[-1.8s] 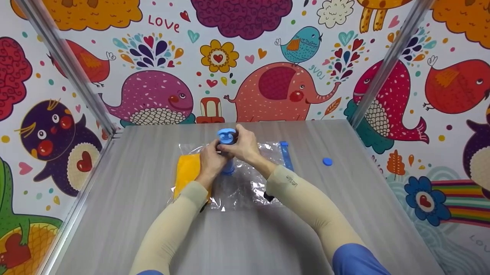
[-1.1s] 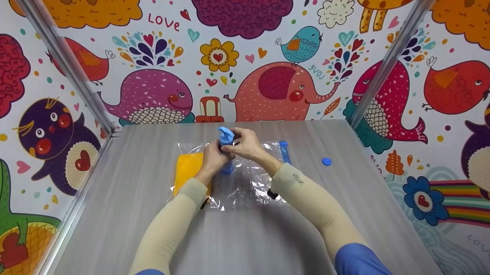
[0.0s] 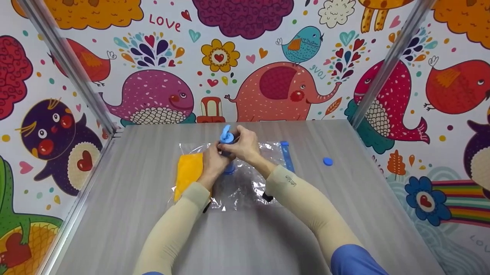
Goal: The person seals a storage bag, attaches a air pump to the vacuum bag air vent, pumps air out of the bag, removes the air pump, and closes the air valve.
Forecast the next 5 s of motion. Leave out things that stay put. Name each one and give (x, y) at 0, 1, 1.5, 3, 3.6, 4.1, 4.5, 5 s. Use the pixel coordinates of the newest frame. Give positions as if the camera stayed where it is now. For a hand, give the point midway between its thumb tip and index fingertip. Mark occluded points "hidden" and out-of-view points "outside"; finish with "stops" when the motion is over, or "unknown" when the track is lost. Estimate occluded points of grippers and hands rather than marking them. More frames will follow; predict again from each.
left hand: (228, 152) (230, 152) (230, 156) (218, 178) (218, 178) (225, 160) (236, 143) (231, 146)
right hand: (225, 145) (223, 145) (225, 146) (224, 146) (226, 144) (227, 135) (227, 134) (221, 136)

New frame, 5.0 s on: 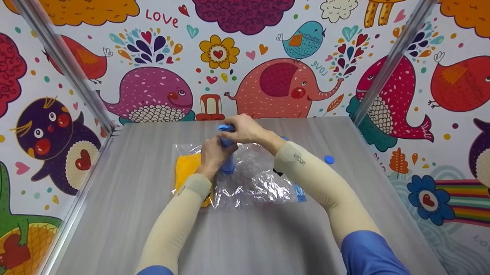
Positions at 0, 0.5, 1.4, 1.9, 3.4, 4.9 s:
right hand: (221, 135) (229, 136) (222, 101) (223, 94) (216, 129) (218, 134)

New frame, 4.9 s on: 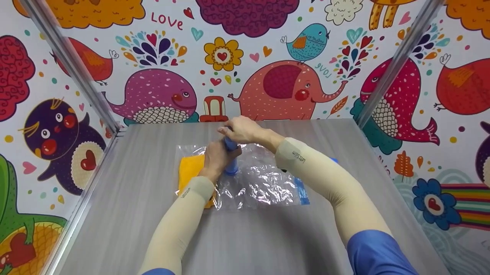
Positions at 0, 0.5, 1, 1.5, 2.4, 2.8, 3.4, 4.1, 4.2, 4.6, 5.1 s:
right hand: (222, 136) (221, 124) (220, 107) (225, 97) (221, 96) (221, 97) (220, 114) (219, 135) stops

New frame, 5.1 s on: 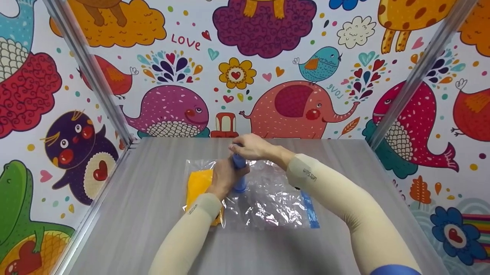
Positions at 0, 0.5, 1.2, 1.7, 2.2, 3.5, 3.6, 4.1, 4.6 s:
right hand: (231, 153) (235, 142) (234, 119) (235, 116) (236, 115) (234, 148) stops

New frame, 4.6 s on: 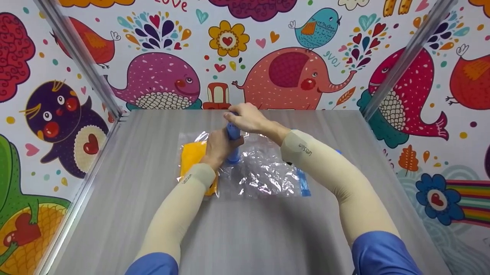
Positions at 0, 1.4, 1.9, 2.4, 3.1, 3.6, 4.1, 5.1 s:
right hand: (227, 121) (230, 95) (230, 95) (229, 110) (230, 126) stops

